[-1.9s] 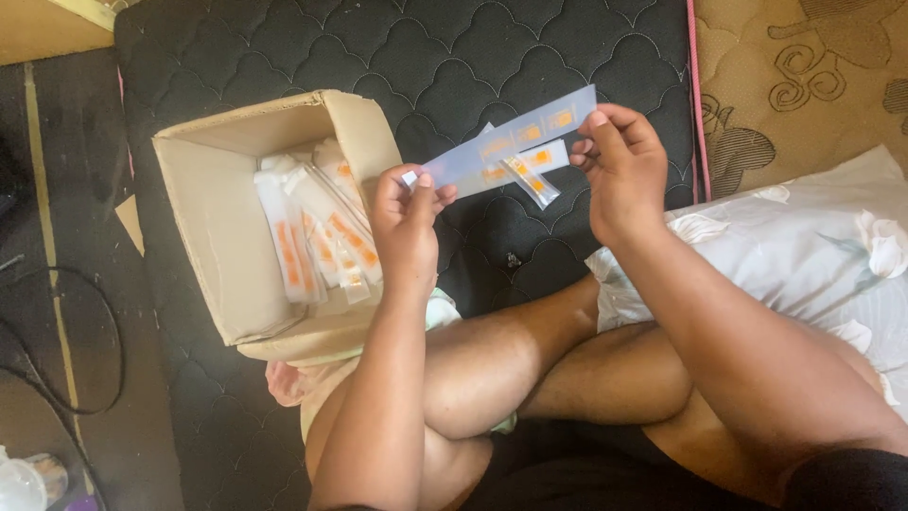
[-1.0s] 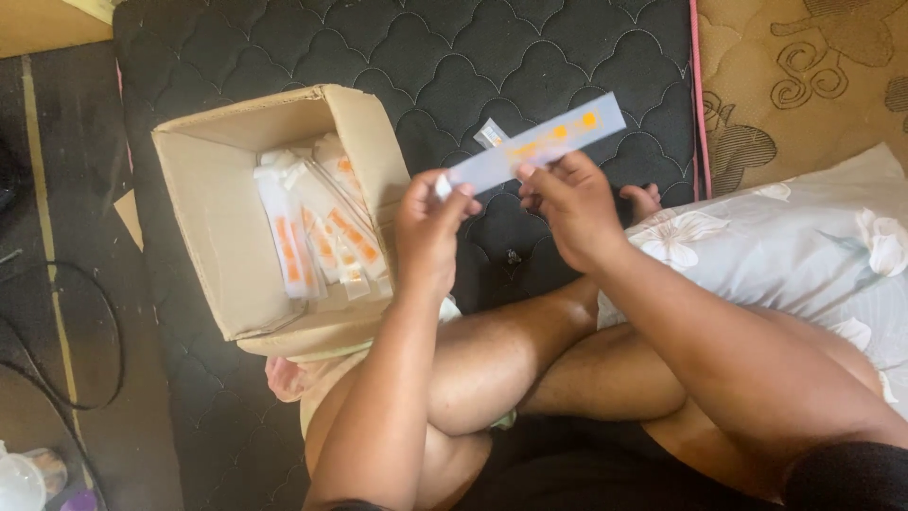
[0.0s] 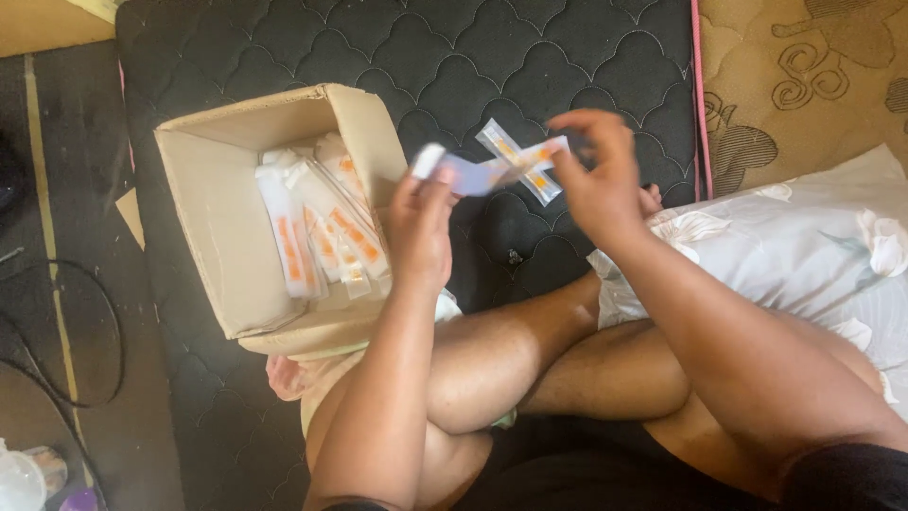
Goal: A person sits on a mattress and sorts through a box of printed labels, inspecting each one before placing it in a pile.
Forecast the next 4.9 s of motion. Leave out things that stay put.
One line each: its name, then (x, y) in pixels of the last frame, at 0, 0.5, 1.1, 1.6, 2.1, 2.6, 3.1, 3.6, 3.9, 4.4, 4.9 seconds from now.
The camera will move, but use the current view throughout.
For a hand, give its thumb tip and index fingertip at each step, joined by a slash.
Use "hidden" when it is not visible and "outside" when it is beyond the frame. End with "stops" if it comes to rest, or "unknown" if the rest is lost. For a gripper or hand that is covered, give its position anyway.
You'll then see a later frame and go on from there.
translucent plastic label strip with orange print: (490, 172) (470, 205) (442, 214) (506, 183) (529, 142) (517, 124) (514, 127) (502, 205) (475, 229) (463, 235) (540, 160)
left hand: (447, 169)/(440, 158) (459, 166)/(460, 170) (420, 146)/(422, 149) (441, 161)/(477, 163) (451, 177)/(456, 183) (423, 165)/(426, 163) (425, 163)/(425, 163) (479, 180)/(485, 185) (425, 167)/(427, 168) (413, 157)/(413, 167) (498, 186)/(491, 165)
right hand: (552, 148)/(553, 127) (494, 223)/(488, 229) (487, 296)/(480, 289) (499, 213)/(494, 238) (546, 152)/(541, 168) (574, 130)/(565, 136) (571, 134)/(612, 94) (513, 183)/(509, 199) (482, 253)/(480, 262) (487, 297)/(496, 301) (510, 185)/(515, 209)

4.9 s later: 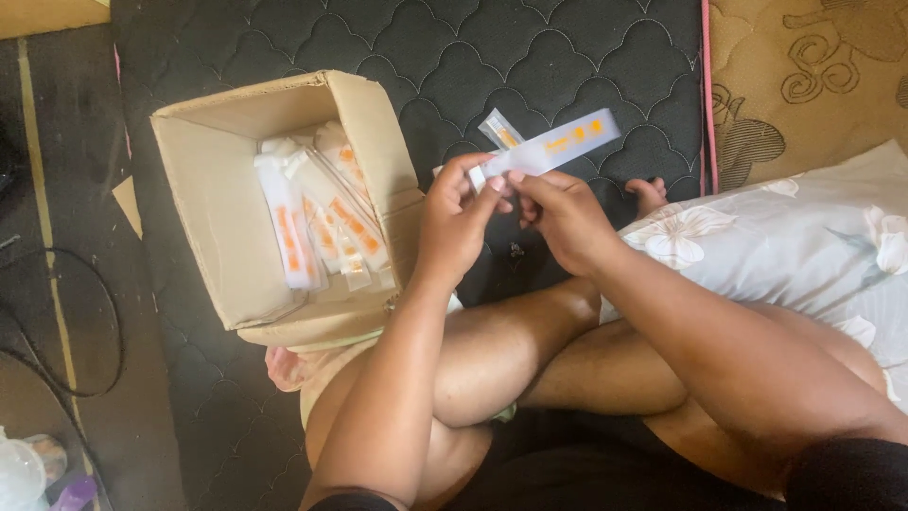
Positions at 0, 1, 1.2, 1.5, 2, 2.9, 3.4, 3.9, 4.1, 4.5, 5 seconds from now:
translucent plastic label strip with orange print: (545, 152) (510, 128) (522, 122) (553, 152) (524, 140) (498, 183) (466, 207) (443, 198) (448, 199) (536, 151) (536, 121)
left hand: (502, 178)/(495, 157) (434, 157)/(432, 149) (452, 166)/(455, 159) (472, 187)/(482, 152) (456, 171)/(452, 163) (490, 168)/(492, 173) (433, 148)/(441, 159) (409, 134)/(417, 142) (413, 130)/(428, 131) (483, 167)/(491, 180) (439, 164)/(445, 170)
right hand: (514, 177)/(519, 201) (599, 109)/(590, 99) (574, 124)/(555, 135) (517, 172)/(518, 170) (546, 147)/(552, 139) (514, 173)/(515, 162) (488, 239)/(487, 241) (489, 293)/(487, 286) (483, 284)/(478, 288) (515, 173)/(518, 206) (581, 123)/(574, 137)

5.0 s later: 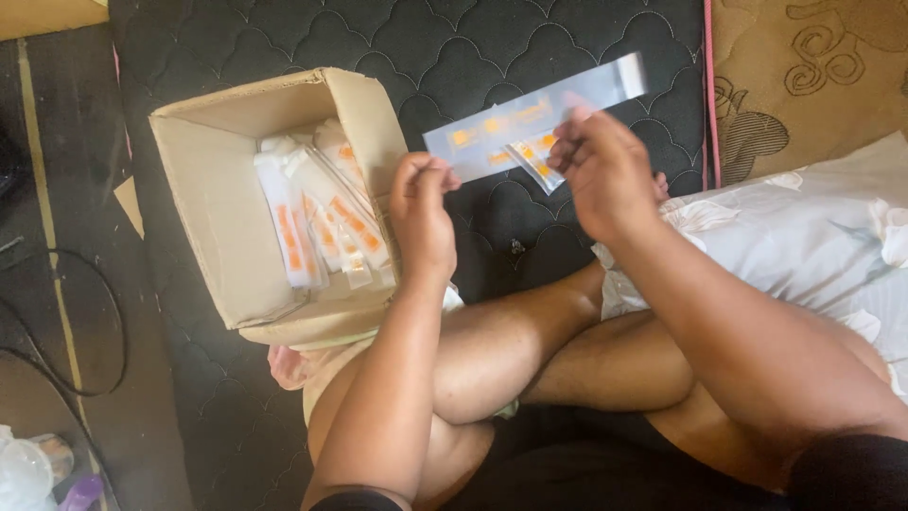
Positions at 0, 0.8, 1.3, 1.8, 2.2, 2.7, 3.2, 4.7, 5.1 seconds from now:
translucent plastic label strip with orange print: (535, 116) (508, 117) (499, 188) (461, 216) (463, 220) (575, 138) (524, 119) (497, 187) (487, 184)
left hand: (437, 161)/(444, 167) (422, 153)/(422, 146) (483, 165)/(491, 167) (413, 142)/(416, 150) (413, 137)/(423, 138) (510, 177)/(487, 142) (434, 163)/(428, 148) (486, 164)/(491, 146) (467, 157)/(469, 167)
right hand: (580, 118)/(573, 133) (576, 118)/(607, 82) (506, 179)/(508, 184) (491, 296)/(490, 294) (486, 302)/(490, 303) (512, 153)/(513, 178) (574, 117)/(569, 130) (503, 180)/(504, 181) (498, 191)/(496, 194)

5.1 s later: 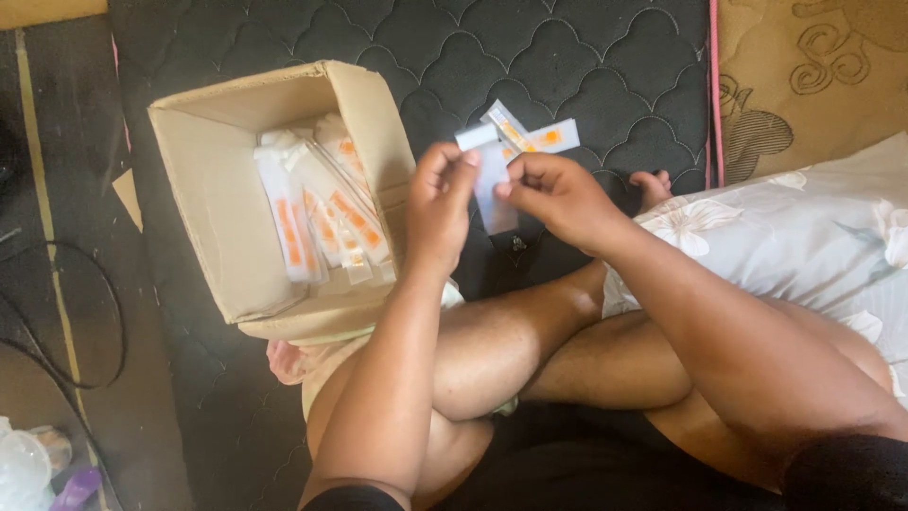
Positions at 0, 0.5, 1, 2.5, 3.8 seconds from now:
translucent plastic label strip with orange print: (491, 182) (443, 193) (475, 184) (516, 108) (467, 217)
left hand: (471, 154)/(473, 164) (406, 126)/(413, 140) (425, 129)/(450, 118) (422, 146)/(416, 137) (418, 134)/(421, 144)
right hand: (501, 189)/(500, 191) (490, 273)/(484, 266) (481, 260)/(481, 265) (571, 114)/(572, 114) (488, 279)/(500, 285)

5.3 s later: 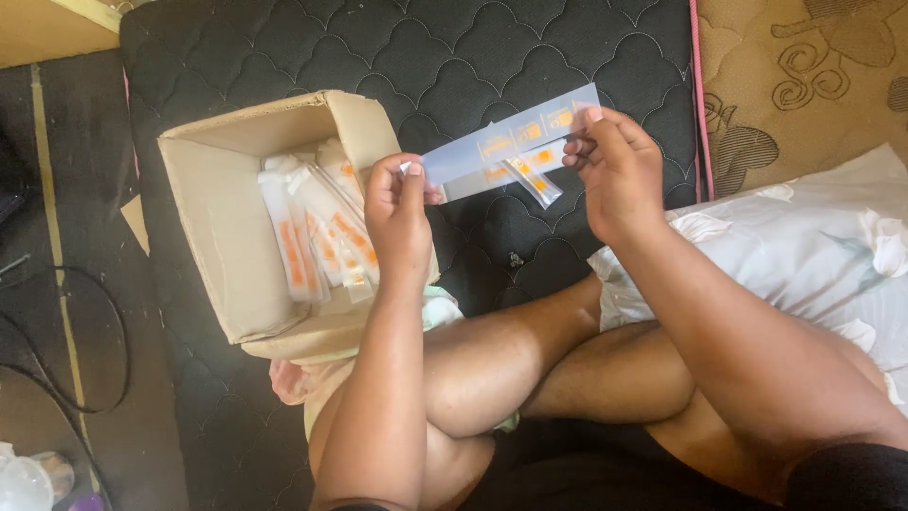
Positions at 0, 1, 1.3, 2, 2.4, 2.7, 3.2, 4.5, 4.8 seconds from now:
translucent plastic label strip with orange print: (502, 141) (555, 165) (551, 163) (489, 139) (489, 141) (492, 205) (455, 218) (535, 154) (522, 128)
left hand: (416, 166)/(421, 163) (488, 191)/(471, 162) (487, 191)/(469, 166) (417, 166)/(407, 164) (419, 167)/(412, 164) (497, 181)/(497, 188) (427, 155)/(430, 167) (487, 187)/(490, 194) (429, 180)/(434, 184)
right hand: (592, 114)/(580, 113) (509, 186)/(508, 195) (510, 188)/(518, 185) (576, 124)/(572, 118) (573, 129)/(582, 109) (503, 202)/(498, 193) (483, 254)/(480, 251) (512, 183)/(518, 213) (578, 125)/(571, 140)

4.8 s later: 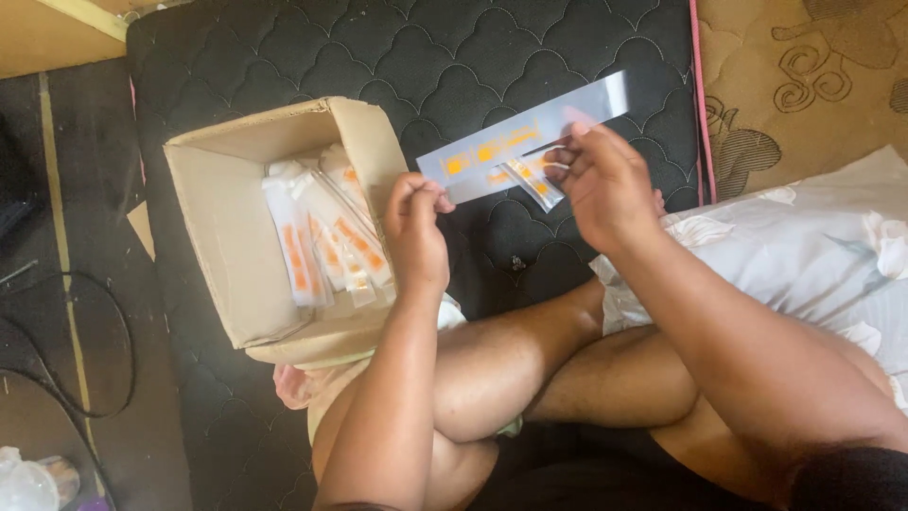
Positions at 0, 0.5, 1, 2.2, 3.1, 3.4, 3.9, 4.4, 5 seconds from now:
translucent plastic label strip with orange print: (524, 133) (505, 136) (503, 134) (481, 226) (484, 227) (549, 161) (505, 144) (496, 143) (545, 159)
left hand: (432, 186)/(437, 190) (415, 179)/(421, 179) (410, 174)/(413, 173) (447, 180)/(451, 185) (424, 165)/(446, 152) (489, 189)/(484, 174) (432, 177)/(428, 171) (430, 172)/(425, 166) (466, 189)/(463, 162)
right hand: (579, 130)/(573, 145) (576, 131)/(572, 140) (575, 130)/(569, 142) (492, 229)/(497, 243) (482, 275)/(489, 282) (519, 180)/(523, 209) (574, 132)/(567, 134) (592, 119)/(583, 110) (518, 187)/(516, 177)

